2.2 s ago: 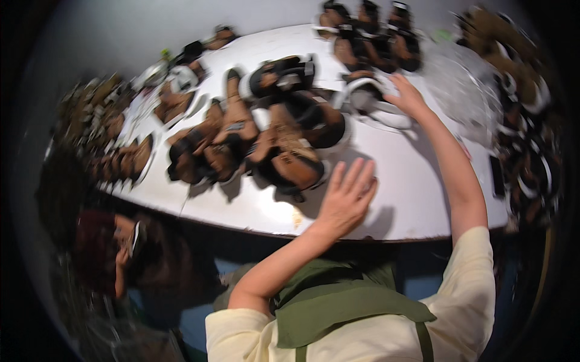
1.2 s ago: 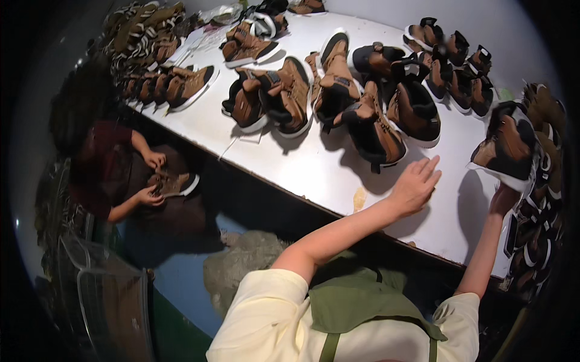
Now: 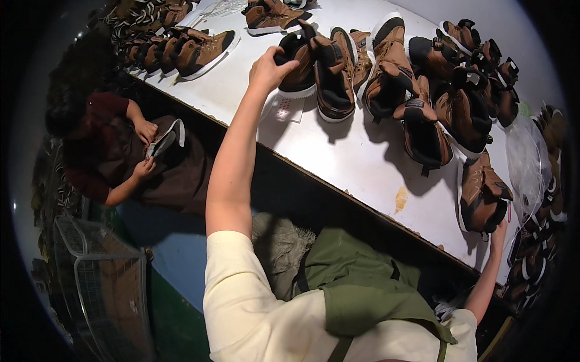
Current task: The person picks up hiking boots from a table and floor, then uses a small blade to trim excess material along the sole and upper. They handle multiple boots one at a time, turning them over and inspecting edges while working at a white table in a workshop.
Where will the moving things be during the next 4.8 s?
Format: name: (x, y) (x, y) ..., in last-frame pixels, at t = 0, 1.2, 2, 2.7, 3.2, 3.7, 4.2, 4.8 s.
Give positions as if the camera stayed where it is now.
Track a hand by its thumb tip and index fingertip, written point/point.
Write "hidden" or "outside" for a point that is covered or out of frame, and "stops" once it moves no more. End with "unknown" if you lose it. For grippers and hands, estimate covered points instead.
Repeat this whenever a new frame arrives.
brown hiking boot with black collar: (295, 65) (320, 54) (309, 53) stops
white sheet of red stickers: (288, 109) (283, 124) (418, 191) (445, 205) (481, 234) (524, 239) (504, 197) (518, 213)
left hand: (298, 65)/(281, 52) (316, 62)/(315, 49) (342, 136)/(342, 103) (429, 179)/(430, 176) (443, 206)/(435, 217) (511, 222)/(518, 185) (472, 207)/(474, 200) (472, 207)/(473, 195)
right hand: (495, 217)/(495, 211) (279, 157)/(284, 130) (444, 172)/(442, 164) (439, 262)/(463, 246) (480, 218)/(471, 198) (517, 241)/(519, 237) (506, 210)/(509, 211) (504, 206)/(509, 199)

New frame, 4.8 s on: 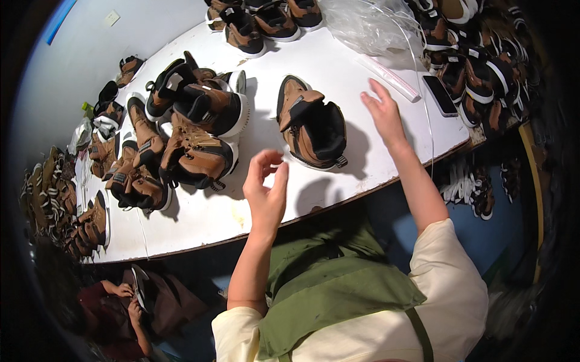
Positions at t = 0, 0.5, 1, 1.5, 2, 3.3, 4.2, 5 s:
brown hiking boot with white sole: (311, 124) (303, 115) (299, 121) (318, 117) (342, 145) (309, 168) (306, 166) (301, 164)
white sheet of red stickers: (391, 79) (391, 79) (391, 79) (391, 79) (391, 79) (391, 79) (391, 77) (368, 79)
left hand: (284, 164)/(276, 152) (309, 137)/(276, 116) (288, 165)/(281, 148) (287, 162)/(259, 147) (306, 168)/(307, 149) (288, 162)/(282, 163) (285, 156)/(279, 158) (284, 155)/(279, 157)
right hand: (361, 96)/(369, 79) (321, 114)/(307, 109) (330, 158)/(324, 136) (336, 122)/(331, 113) (355, 117)/(340, 121) (313, 137)/(301, 149) (398, 94)/(408, 89) (386, 72)/(390, 71)

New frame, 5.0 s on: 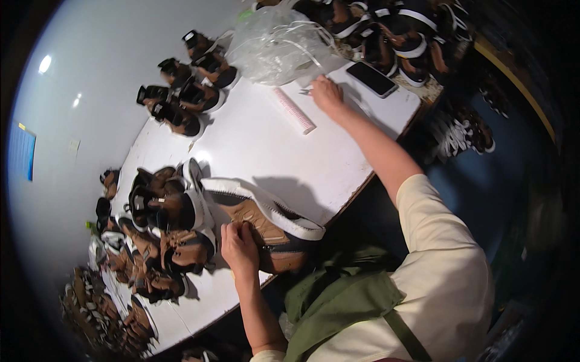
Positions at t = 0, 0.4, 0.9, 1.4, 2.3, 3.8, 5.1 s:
pink thread snips: (308, 91) (318, 87) (243, 176) (244, 204) (252, 211) (254, 212) (267, 207)
left hand: (244, 225)/(241, 227) (248, 223)/(244, 225) (246, 220)/(244, 220) (246, 217)/(243, 218) (245, 216)/(243, 219) (246, 218)/(244, 217) (281, 264)/(256, 249)
right hand: (309, 90)/(313, 85) (323, 90)/(325, 88) (241, 174)/(237, 181) (248, 211)/(248, 201) (259, 211)/(265, 205) (259, 212)/(265, 207) (266, 215)/(272, 198)

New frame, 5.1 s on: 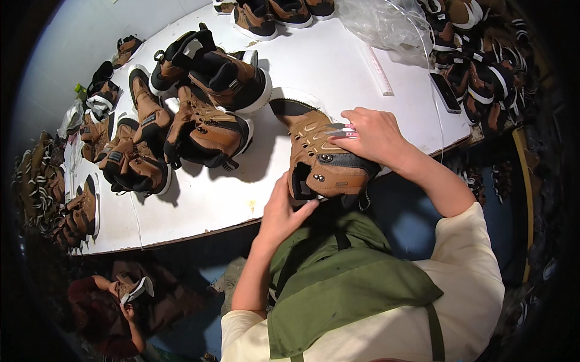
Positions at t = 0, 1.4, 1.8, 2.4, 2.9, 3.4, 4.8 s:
brown hiking boot with white sole: (324, 152) (366, 107) (370, 109) (364, 115) (364, 141) (361, 156) (353, 172)
pink thread snips: (341, 131) (400, 111) (406, 109) (414, 106) (421, 105) (343, 98) (325, 119)
left hand: (312, 199)/(294, 170) (315, 136)/(320, 125) (341, 140)/(345, 126) (315, 135)/(333, 126) (321, 155)/(341, 149) (334, 177)/(325, 161) (319, 152)/(318, 151)
right hand: (336, 137)/(350, 125) (387, 110)/(376, 109) (374, 110)/(363, 110) (382, 131)/(370, 132) (409, 108)/(400, 112) (337, 110)/(337, 122) (333, 126)/(327, 117)

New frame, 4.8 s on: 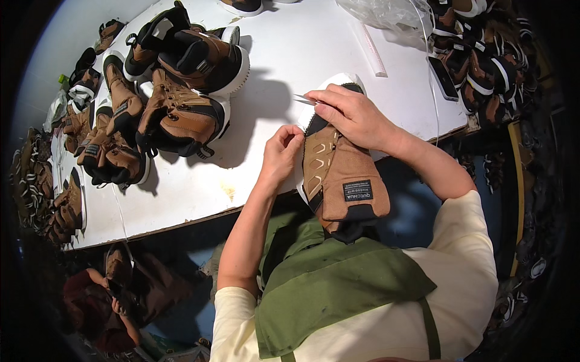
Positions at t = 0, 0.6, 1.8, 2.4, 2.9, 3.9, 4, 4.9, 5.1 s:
pink thread snips: (308, 100) (314, 103) (317, 132) (312, 133) (312, 134) (419, 84) (398, 102) (388, 95) (384, 94)
left hand: (302, 135)/(302, 134) (306, 139)/(305, 134) (301, 139)/(302, 141) (302, 139)/(301, 141) (301, 140)/(301, 141) (243, 142)/(254, 140) (263, 143)/(267, 137) (298, 128)/(291, 113) (319, 128)/(301, 99)
right hand: (317, 110)/(310, 99) (322, 111)/(319, 101) (329, 134)/(328, 125) (324, 133)/(329, 131) (324, 134)/(326, 132) (407, 84)/(398, 82) (387, 103)/(379, 105) (364, 92)/(373, 104) (358, 93)/(367, 104)

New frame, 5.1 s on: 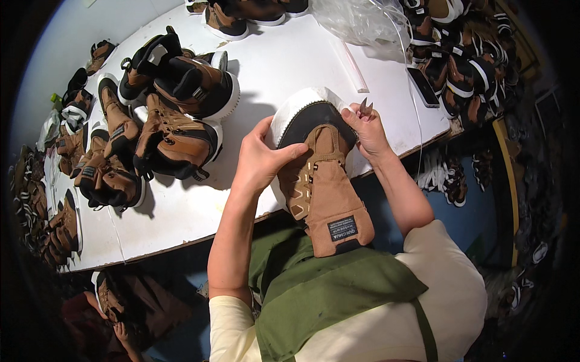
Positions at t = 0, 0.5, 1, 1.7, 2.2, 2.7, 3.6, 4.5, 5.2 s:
brown hiking boot with white sole: (322, 170) (323, 175) (323, 177) (322, 178) (324, 177) (322, 177) (345, 144) (311, 143) (295, 153)
pink thread snips: (365, 110) (361, 107) (356, 106) (351, 107) (352, 106) (355, 105) hidden (348, 59) (338, 93)
left hand: (307, 147)/(288, 121) (310, 144)/(298, 124) (279, 142)/(275, 133) (300, 153)/(298, 149) (296, 152)/(292, 152) (237, 168)/(246, 178) (290, 126)/(279, 126) (283, 121)/(267, 108) (247, 112)/(247, 102)
right hand: (341, 111)/(350, 121) (346, 128)/(335, 106) (343, 127)/(321, 108) (338, 129)/(316, 114) (339, 129)/(317, 113) (344, 124)/(323, 108) (370, 59)/(351, 68) (348, 63)/(323, 65) (313, 119)/(314, 110)

